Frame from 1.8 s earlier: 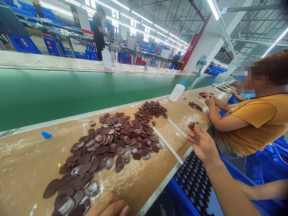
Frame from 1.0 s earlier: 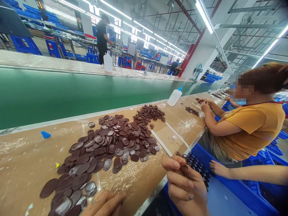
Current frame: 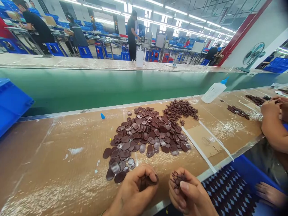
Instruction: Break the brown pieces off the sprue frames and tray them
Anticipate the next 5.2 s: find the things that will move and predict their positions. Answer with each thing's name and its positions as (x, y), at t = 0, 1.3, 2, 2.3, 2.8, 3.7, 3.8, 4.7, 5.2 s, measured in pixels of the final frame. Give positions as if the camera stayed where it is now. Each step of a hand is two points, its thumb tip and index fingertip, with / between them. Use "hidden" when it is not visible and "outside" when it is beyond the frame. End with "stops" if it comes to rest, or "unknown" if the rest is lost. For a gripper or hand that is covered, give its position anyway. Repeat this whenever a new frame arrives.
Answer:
bunch of small brown plastic pieces: (178, 179) (175, 179) (156, 177) (154, 175) stops
flat brown oval piece: (151, 180) (155, 173) (149, 168) (148, 168) (148, 169) (149, 171) (148, 170) (148, 175) (148, 175)
left hand: (158, 184)/(155, 183) (157, 174)/(153, 165) (153, 172)/(149, 176) (153, 171)/(148, 177) (153, 172)/(149, 175) (149, 176)/(149, 178) (148, 176)/(149, 178) (151, 184)/(155, 178) (151, 182)/(154, 179)
right hand: (181, 182)/(177, 186) (180, 183)/(173, 183) (155, 178)/(151, 179) (153, 178)/(150, 175) (153, 177)/(150, 175) (153, 180)/(149, 174) (153, 179)/(148, 176) (156, 176)/(151, 171) (156, 176)/(152, 175)

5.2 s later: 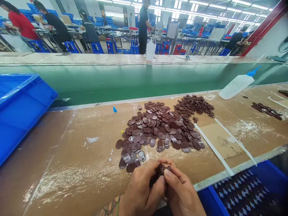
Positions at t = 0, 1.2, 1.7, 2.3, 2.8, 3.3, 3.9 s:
left hand: (162, 177)/(166, 175) (164, 181)/(166, 169) unknown
right hand: (167, 172)/(163, 170) (169, 174)/(161, 174) (166, 174)/(161, 174) (168, 176)/(163, 178) (167, 175)/(162, 176) (167, 174)/(164, 179) (169, 177)/(164, 178)

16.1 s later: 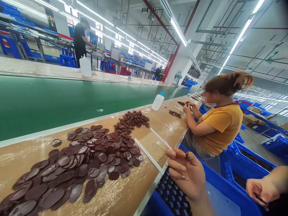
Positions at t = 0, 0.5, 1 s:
bunch of small brown plastic pieces: (187, 155) (186, 160) (165, 170)
right hand: (186, 153)/(186, 158) (186, 157)/(186, 164) (165, 170)/(164, 172)

